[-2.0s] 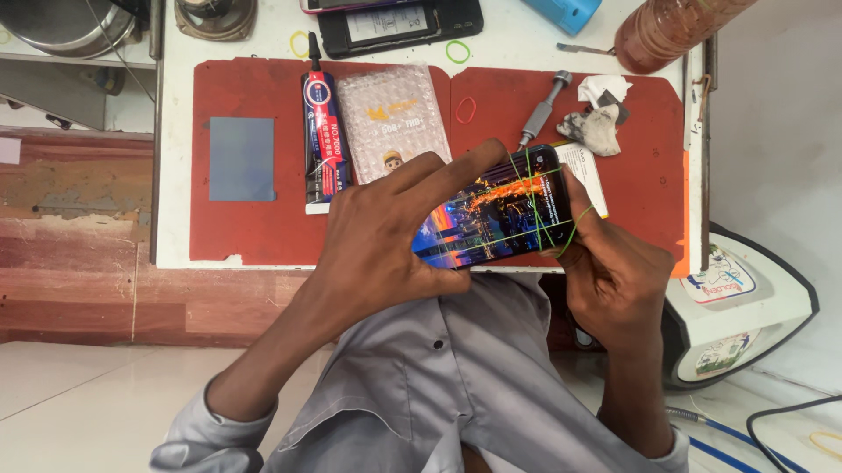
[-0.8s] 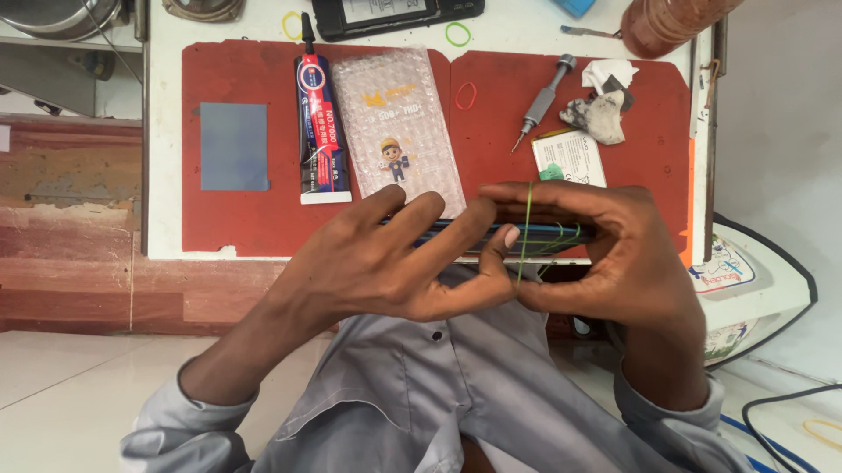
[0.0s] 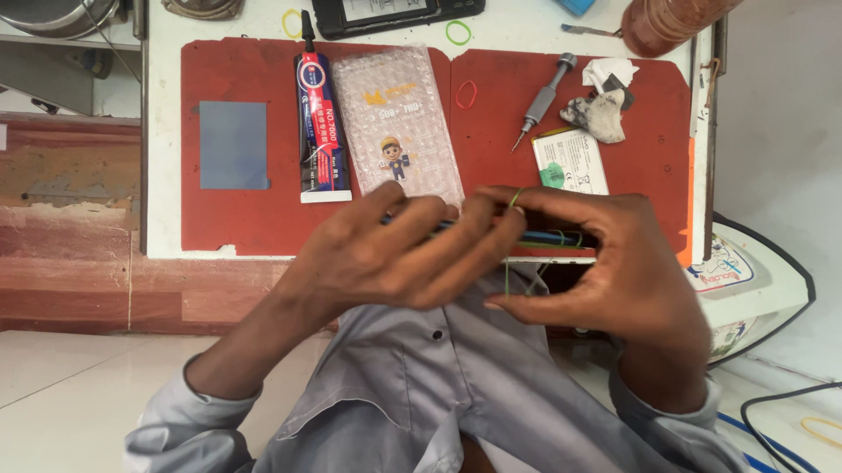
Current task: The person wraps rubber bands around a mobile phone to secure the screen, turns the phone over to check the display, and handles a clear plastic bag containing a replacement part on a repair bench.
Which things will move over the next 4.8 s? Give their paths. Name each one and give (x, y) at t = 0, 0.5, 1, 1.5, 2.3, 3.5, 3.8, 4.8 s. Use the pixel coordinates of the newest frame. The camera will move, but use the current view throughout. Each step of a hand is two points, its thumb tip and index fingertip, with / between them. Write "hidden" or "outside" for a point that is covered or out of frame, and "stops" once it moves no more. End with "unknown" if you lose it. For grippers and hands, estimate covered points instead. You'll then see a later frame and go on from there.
smartphone wrapped in rubber bands: (489, 236) (503, 200) (486, 150) (511, 236) (476, 216) (483, 201) (483, 204) (477, 169)
green rubber band: (509, 243) (605, 273) (595, 207) (561, 206) (497, 218) (500, 201) (502, 204) hidden
left hand: (486, 225)/(513, 207) (493, 268)/(491, 167) (510, 214)/(464, 129) (476, 238)/(528, 213) (457, 269)/(501, 144) (464, 263)/(469, 142) (457, 267)/(490, 147) (439, 241)/(386, 83)
right hand: (498, 299)/(491, 197) (678, 357)/(609, 323) (621, 256)/(791, 164) (513, 248)/(523, 150) (599, 167)/(548, 174) (521, 246)/(570, 118) (521, 243)/(574, 123) (480, 247)/(542, 145)

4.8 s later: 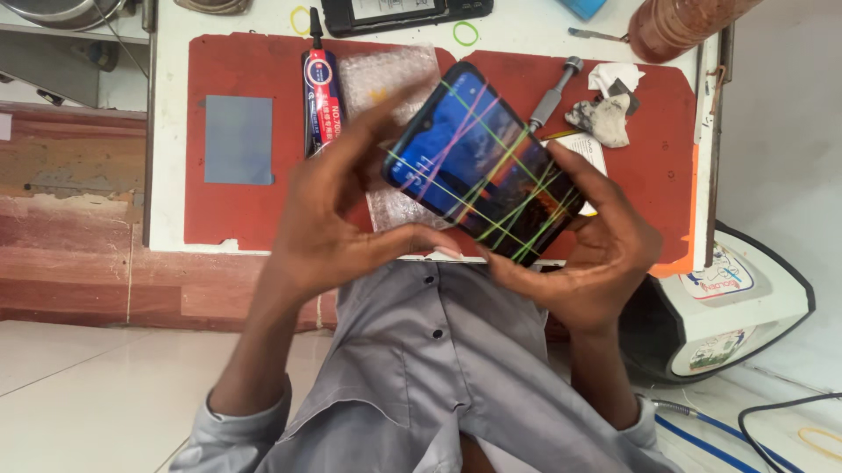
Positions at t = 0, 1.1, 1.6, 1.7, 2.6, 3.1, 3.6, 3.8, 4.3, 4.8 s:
smartphone wrapped in rubber bands: (484, 168) (455, 150) (590, 127) (595, 123) (705, 125) (509, 146) (408, 167) (359, 163) (348, 168) (351, 169)
printed bubble wrap bag: (388, 99) (388, 99) (388, 99) (388, 99) (340, 83) (421, 117) (371, 123) (351, 149) (343, 153) (345, 155)
stained grey cloth: (601, 121) (601, 121) (601, 121) (601, 121) (601, 121) (601, 121) (601, 121) (601, 121) (605, 130) (679, 92)
left hand: (446, 239)/(397, 80) (433, 159)/(384, 54) (353, 108)/(345, 72) (352, 106)/(342, 66) (345, 82)/(253, 18) (434, 153)/(431, 121) (415, 158)/(425, 119) (347, 129)/(388, 105) (339, 142)/(365, 103) (345, 144)/(379, 127)
right hand: (486, 246)/(550, 145) (448, 250)/(508, 128) (507, 206)/(606, 119) (518, 202)/(605, 120) (603, 184)/(701, 130) (464, 220)/(565, 123) (421, 260)/(472, 138) (531, 181)/(588, 96) (623, 125)/(633, 123) (669, 107)/(680, 114)

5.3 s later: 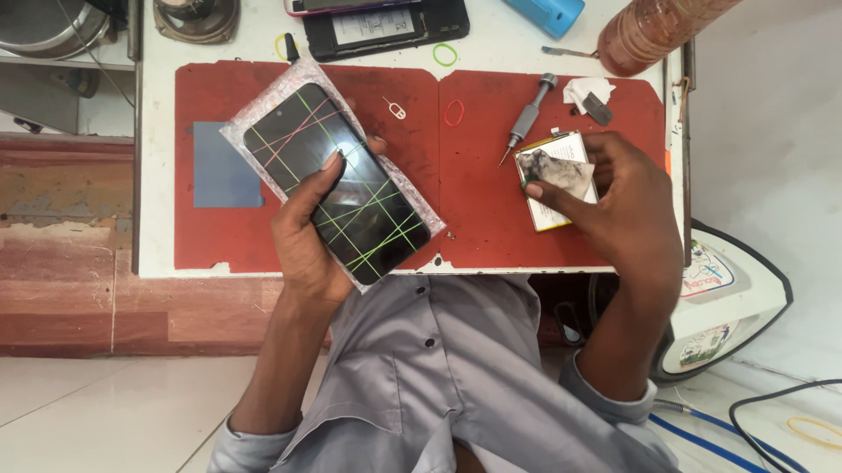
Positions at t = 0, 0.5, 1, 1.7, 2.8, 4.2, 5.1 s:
smartphone wrapped in rubber bands: (337, 181) (336, 190) (335, 191) (339, 192) (343, 193) (448, 259) (451, 271)
printed bubble wrap bag: (330, 168) (333, 178) (333, 176) (336, 177) (337, 178) (447, 211) (444, 226)
stained grey cloth: (558, 175) (462, 114) (411, 131) stops
white phone battery: (556, 183) (445, 129) (395, 129) stops
left hand: (331, 159)/(358, 138) (323, 165)/(342, 119) (322, 169)/(339, 123) (327, 167)/(345, 121) (338, 167)/(364, 143) (468, 259)/(480, 235) (483, 276)/(482, 265)
right hand: (530, 190)/(570, 150) (434, 122)/(463, 94) (540, 89)/(560, 53) (523, 93)/(527, 40) (535, 174)/(537, 157) (561, 176)/(575, 160) (509, 194)/(517, 159)

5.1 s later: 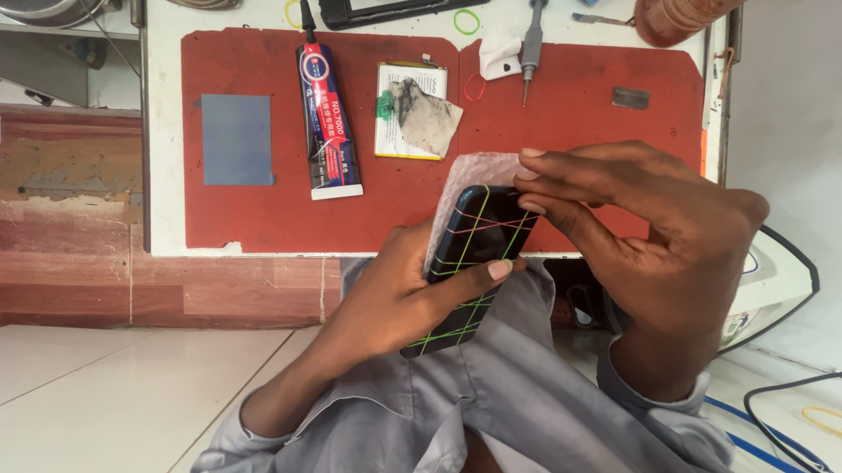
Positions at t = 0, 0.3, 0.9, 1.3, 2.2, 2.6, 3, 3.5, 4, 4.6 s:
smartphone wrapped in rubber bands: (467, 265) (468, 266) (465, 267) (465, 271) (465, 272) (465, 272) (466, 273) (465, 271) (457, 283) (461, 272)
printed bubble wrap bag: (460, 217) (461, 217) (459, 217) (458, 218) (460, 220) (458, 221) (458, 221) (457, 222) (443, 245) (454, 227)
left hand: (502, 273)/(500, 259) (501, 269)/(500, 258) (500, 271)/(501, 250) (499, 268)/(510, 236) (500, 270)/(507, 242) (499, 269)/(506, 241) (499, 276)/(503, 256) (498, 274)/(507, 248) (489, 284)/(515, 229) (491, 279)/(512, 229)
right hand: (534, 188)/(546, 150) (532, 191)/(539, 159) (524, 183)/(531, 166) (528, 179)/(528, 170) (529, 187)/(524, 172) (516, 196)/(519, 177) (517, 188)/(531, 168) (531, 179)/(536, 154) (537, 192)/(518, 177) (525, 160)/(508, 155)

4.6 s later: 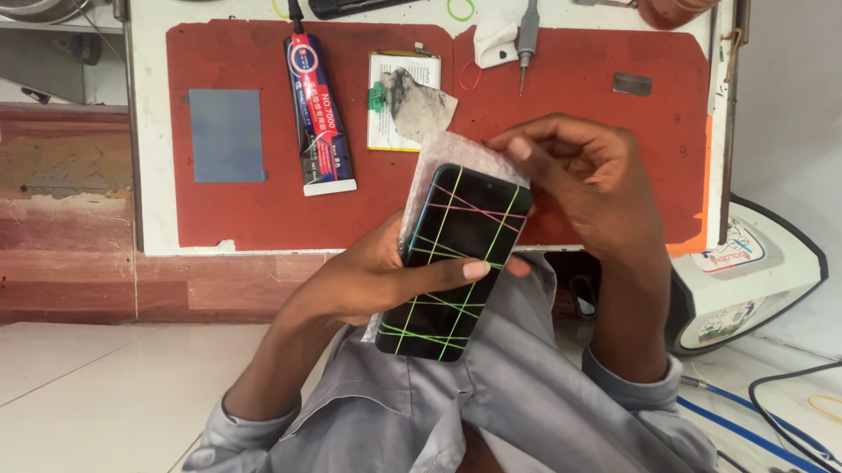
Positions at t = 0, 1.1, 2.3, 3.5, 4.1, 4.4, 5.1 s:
smartphone wrapped in rubber bands: (454, 263) (517, 178) (610, 155) (619, 196) (595, 220) (580, 240) (580, 229)
printed bubble wrap bag: (447, 217) (439, 173) (450, 103) stops
left hand: (484, 271)/(507, 219) (393, 129)/(459, 109) (472, 82)/(427, 12) (430, 99)/(425, 86) (525, 201)/(534, 168) (544, 211)/(513, 209) (514, 204)/(531, 182)
right hand: (520, 147)/(503, 142) (519, 251)/(551, 129) (705, 205)/(583, 137) (701, 238)/(565, 178) (665, 263)/(552, 174) (648, 282)/(559, 181) (644, 271)/(571, 188)

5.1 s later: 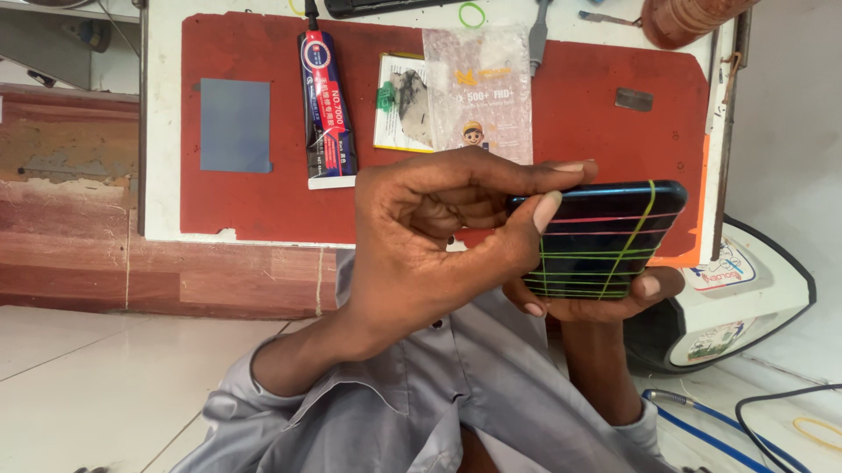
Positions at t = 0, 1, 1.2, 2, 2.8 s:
smartphone wrapped in rubber bands: (596, 239) (542, 193) (537, 181) (519, 168) (511, 141)
left hand: (536, 210)/(552, 190) (424, 129)/(449, 112) (452, 166)/(465, 157) (410, 146)/(463, 139) (423, 166)/(485, 113)
right hand: (655, 284)/(586, 199) (515, 269)/(638, 141) (505, 233)/(637, 136) (490, 227)/(584, 151) (477, 242)/(563, 142)

